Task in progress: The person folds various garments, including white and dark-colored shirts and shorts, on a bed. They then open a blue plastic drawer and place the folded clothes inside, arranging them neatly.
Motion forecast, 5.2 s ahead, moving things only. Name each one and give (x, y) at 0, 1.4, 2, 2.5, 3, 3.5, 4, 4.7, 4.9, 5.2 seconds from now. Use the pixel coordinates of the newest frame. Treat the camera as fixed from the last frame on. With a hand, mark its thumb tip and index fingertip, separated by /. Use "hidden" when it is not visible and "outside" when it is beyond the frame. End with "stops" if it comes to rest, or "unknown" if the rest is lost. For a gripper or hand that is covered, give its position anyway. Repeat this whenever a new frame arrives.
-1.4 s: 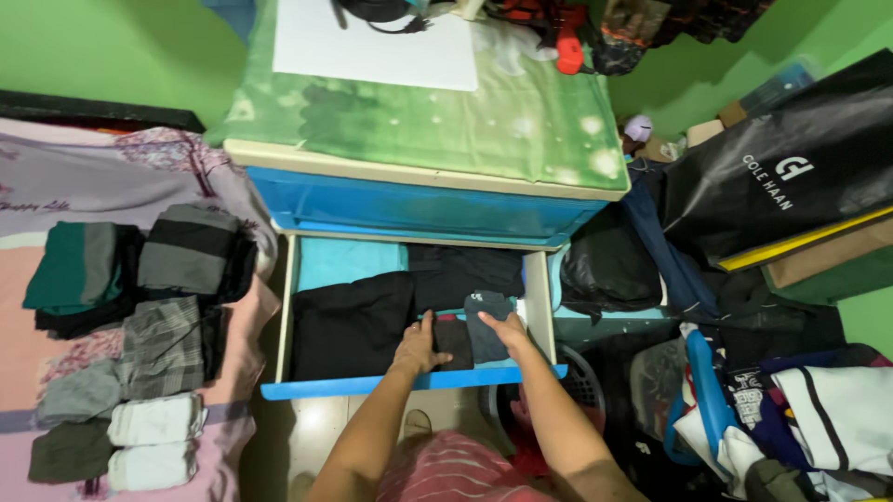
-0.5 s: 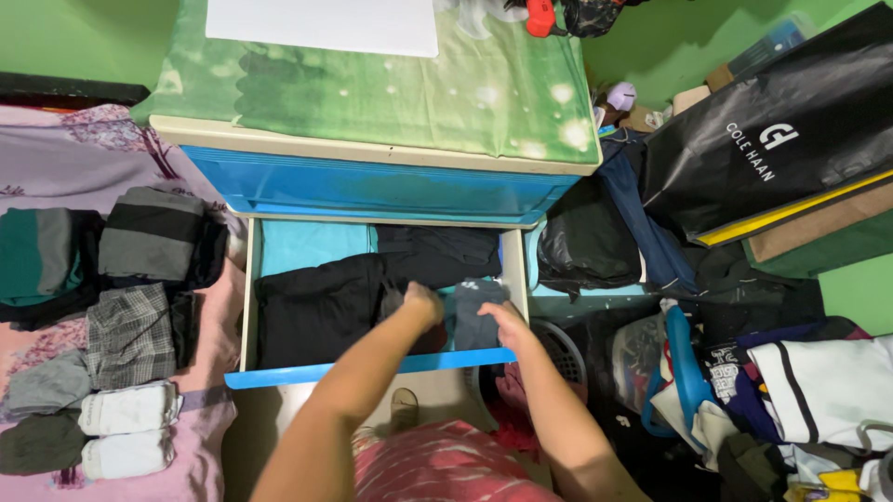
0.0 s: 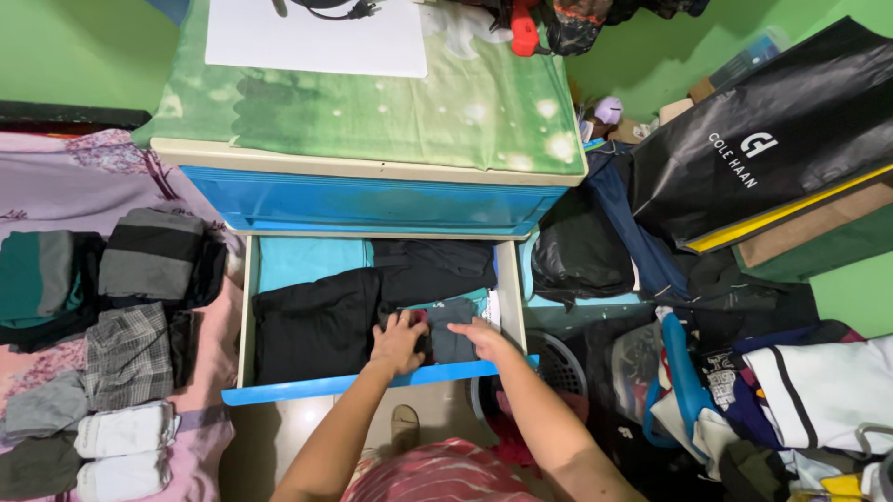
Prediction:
black folded garment: (434, 268) (421, 261) (438, 271) (335, 288) (311, 268) (308, 265) stops
left hand: (418, 360)/(424, 333) (411, 271)/(381, 270) (417, 264)/(425, 263) (300, 282)/(316, 278) (255, 263)/(229, 256) (287, 276)/(282, 239) (290, 273)/(274, 242) (232, 310)/(224, 292) (128, 386)/(112, 367) outside/(13, 498)
right hand: (445, 323)/(470, 316) (444, 256)/(451, 234) (464, 261)/(476, 251) (385, 272)/(375, 258) (354, 270)/(371, 268) (318, 274)/(321, 241) (322, 289)/(319, 255) (289, 299)/(277, 266) (204, 334)/(186, 309) (87, 412)/(72, 403)

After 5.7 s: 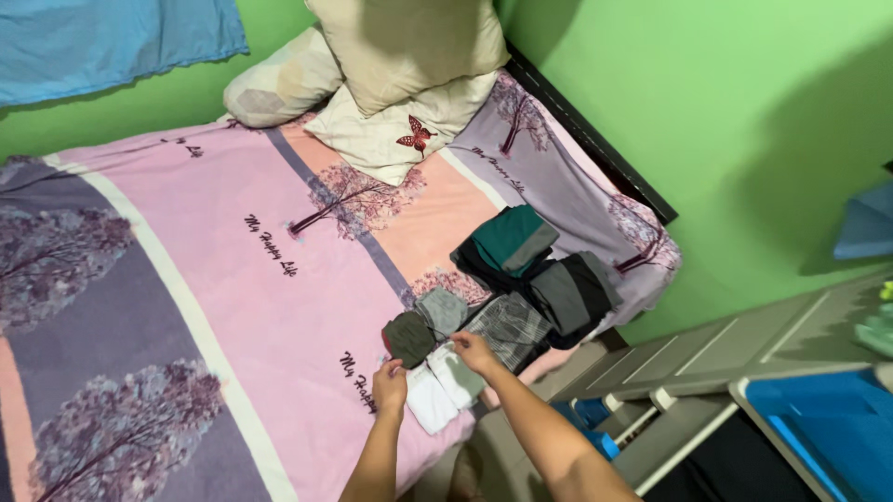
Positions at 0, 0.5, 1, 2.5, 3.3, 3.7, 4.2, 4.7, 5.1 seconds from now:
olive green folded underwear: (409, 337) (411, 340) (406, 336) outside outside stops
light gray folded underwear: (442, 310) (438, 315) (432, 320) outside outside outside outside outside outside
left hand: (403, 367)/(400, 360) (403, 348)/(381, 345) (409, 332)/(394, 322) outside outside outside outside outside outside
right hand: (447, 343)/(446, 332) (446, 312)/(456, 286) (426, 324)/(427, 301) outside outside outside outside outside outside

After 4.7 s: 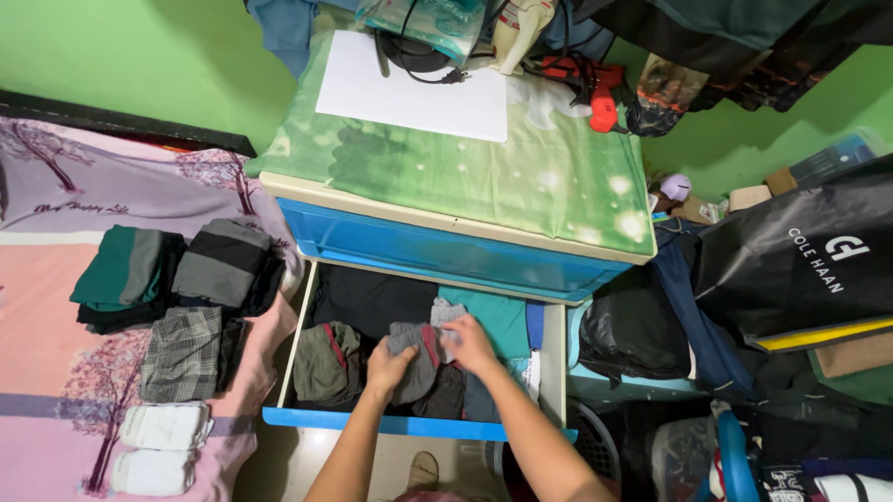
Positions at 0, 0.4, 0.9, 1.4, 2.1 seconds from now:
gray folded underwear with red band: (414, 358) (474, 311) (488, 328) (484, 321) (484, 321)
left hand: (414, 348)/(401, 340) (459, 316)/(442, 291) (451, 356)/(469, 325) (459, 353)/(466, 331) (310, 370)/(295, 356)
right hand: (442, 336)/(444, 319) (480, 320)/(490, 296) (497, 325)/(505, 307) (471, 342)/(477, 307) (316, 368)/(340, 333)

